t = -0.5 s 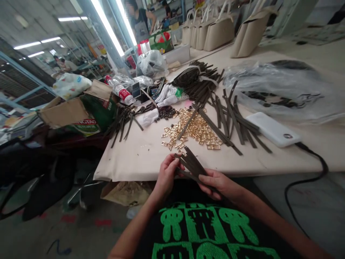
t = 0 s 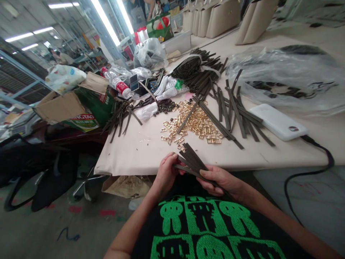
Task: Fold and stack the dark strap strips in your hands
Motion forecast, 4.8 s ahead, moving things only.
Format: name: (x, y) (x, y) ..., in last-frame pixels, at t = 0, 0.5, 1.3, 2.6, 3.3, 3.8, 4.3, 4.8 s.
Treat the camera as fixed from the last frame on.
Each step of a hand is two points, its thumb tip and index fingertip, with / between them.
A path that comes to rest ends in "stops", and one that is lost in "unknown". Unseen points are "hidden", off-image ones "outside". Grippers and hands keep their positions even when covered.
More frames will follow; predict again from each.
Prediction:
bundle of dark strap strips: (196, 165) (195, 167) (193, 168) (199, 166) (201, 163) (203, 160) (193, 170) (192, 172)
left hand: (179, 154)/(180, 161) (180, 154)/(180, 158) (182, 157)/(180, 163) (186, 163)/(187, 163) unknown

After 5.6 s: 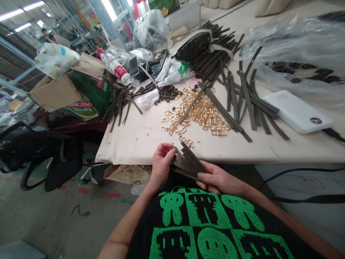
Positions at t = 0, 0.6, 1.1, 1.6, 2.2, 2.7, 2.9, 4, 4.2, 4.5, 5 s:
bundle of dark strap strips: (192, 165) (197, 161) (195, 161) (198, 160) (197, 160) (197, 164) (196, 165) (195, 167) (194, 168) stops
left hand: (175, 148)/(172, 148) (182, 155)/(181, 154) (184, 160)/(186, 152) (186, 160)/(188, 153) (187, 158)/(187, 152) (188, 161)/(186, 160) (185, 159)/(186, 164) (182, 158)/(182, 156) (186, 161)/(184, 162) (186, 163)/(181, 159) (180, 155)/(174, 159)
right hand: (196, 174)/(187, 168) (201, 172)/(188, 163) (198, 171)/(187, 164) (200, 171)/(189, 162) (199, 171)/(187, 164) (199, 175)/(186, 168) (198, 175)/(186, 169) (198, 175)/(185, 167) (196, 176)/(184, 167) (193, 179)/(183, 168) (197, 177)/(185, 165)

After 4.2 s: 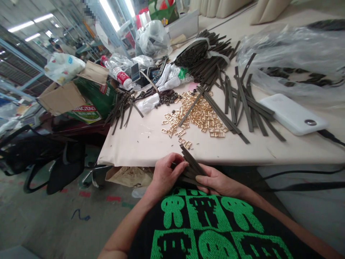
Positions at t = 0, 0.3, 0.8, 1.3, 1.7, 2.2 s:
left hand: (186, 163)/(183, 163) (186, 164)/(181, 161) (180, 156)/(174, 160) (183, 164)/(179, 161) (188, 167)/(186, 162) (190, 166)/(186, 160)

